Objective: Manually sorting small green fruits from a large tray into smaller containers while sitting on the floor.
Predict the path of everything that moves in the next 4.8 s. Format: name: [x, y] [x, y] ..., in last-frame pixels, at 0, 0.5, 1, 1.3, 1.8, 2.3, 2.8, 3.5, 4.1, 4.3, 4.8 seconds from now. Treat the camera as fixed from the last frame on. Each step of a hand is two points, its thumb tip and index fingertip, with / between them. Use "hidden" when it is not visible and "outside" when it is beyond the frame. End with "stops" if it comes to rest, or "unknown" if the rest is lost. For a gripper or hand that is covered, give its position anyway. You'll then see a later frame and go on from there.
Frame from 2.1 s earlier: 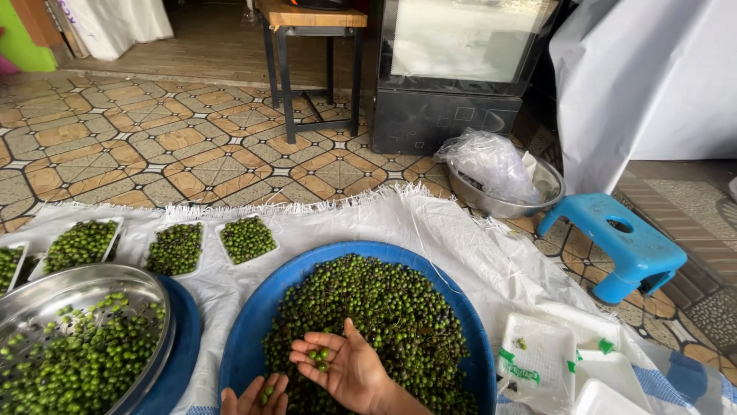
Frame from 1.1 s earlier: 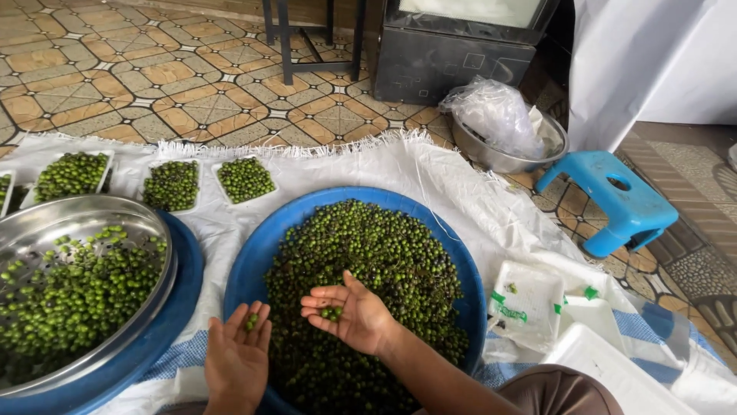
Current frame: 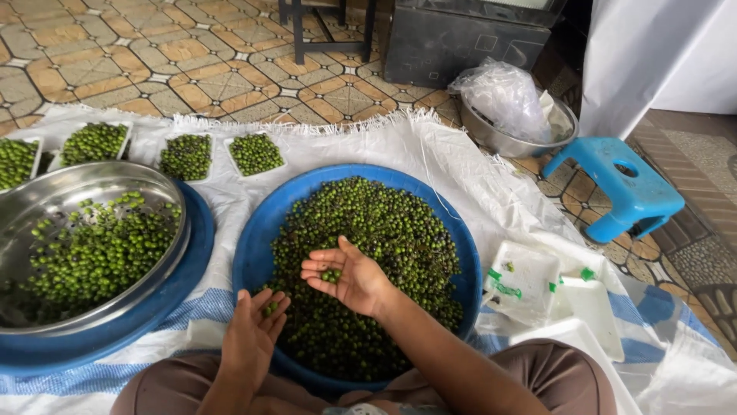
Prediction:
small handful of green fruits: [269, 309] [283, 303] [287, 309] [287, 309] [274, 301] [281, 299] [289, 307] [293, 308] [293, 309] [292, 310] [291, 316]
small handful of green fruits: [330, 274] [328, 277] [327, 285] [325, 288] [317, 291] [318, 286] [314, 289] hidden hidden hidden hidden
left hand: [241, 288]/[269, 292] [252, 284]/[282, 288] [255, 283]/[288, 297] [252, 285]/[286, 295] [227, 289]/[267, 294] [233, 293]/[278, 288] [246, 295]/[286, 294] [252, 294]/[294, 293] [253, 293]/[294, 296] stops
right hand: [340, 235]/[310, 257] [334, 236]/[306, 259] [332, 245]/[307, 267] [329, 247]/[306, 269] [312, 257]/[296, 276] [326, 248]/[297, 269] [322, 243]/[289, 269] [320, 243]/[296, 262] [355, 315]/[355, 311] [372, 292]/[366, 302] [368, 291]/[356, 290]

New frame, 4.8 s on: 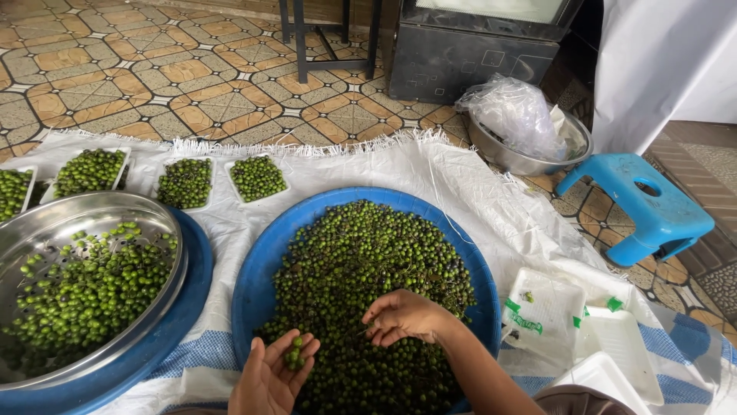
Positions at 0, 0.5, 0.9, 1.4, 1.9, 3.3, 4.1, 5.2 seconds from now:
left hand: [254, 330]/[295, 336] [252, 333]/[295, 338] [254, 333]/[296, 339] [247, 335]/[290, 335] [245, 339]/[289, 335] [257, 333]/[293, 341] [259, 332]/[294, 340] [270, 342]/[297, 335]
right hand: [376, 325]/[363, 324] [367, 329]/[372, 330] [375, 347]/[355, 331] [310, 389]/[309, 372] [323, 354]/[319, 350] [322, 334]/[321, 327] [313, 341]/[312, 336] [326, 319]/[313, 335]

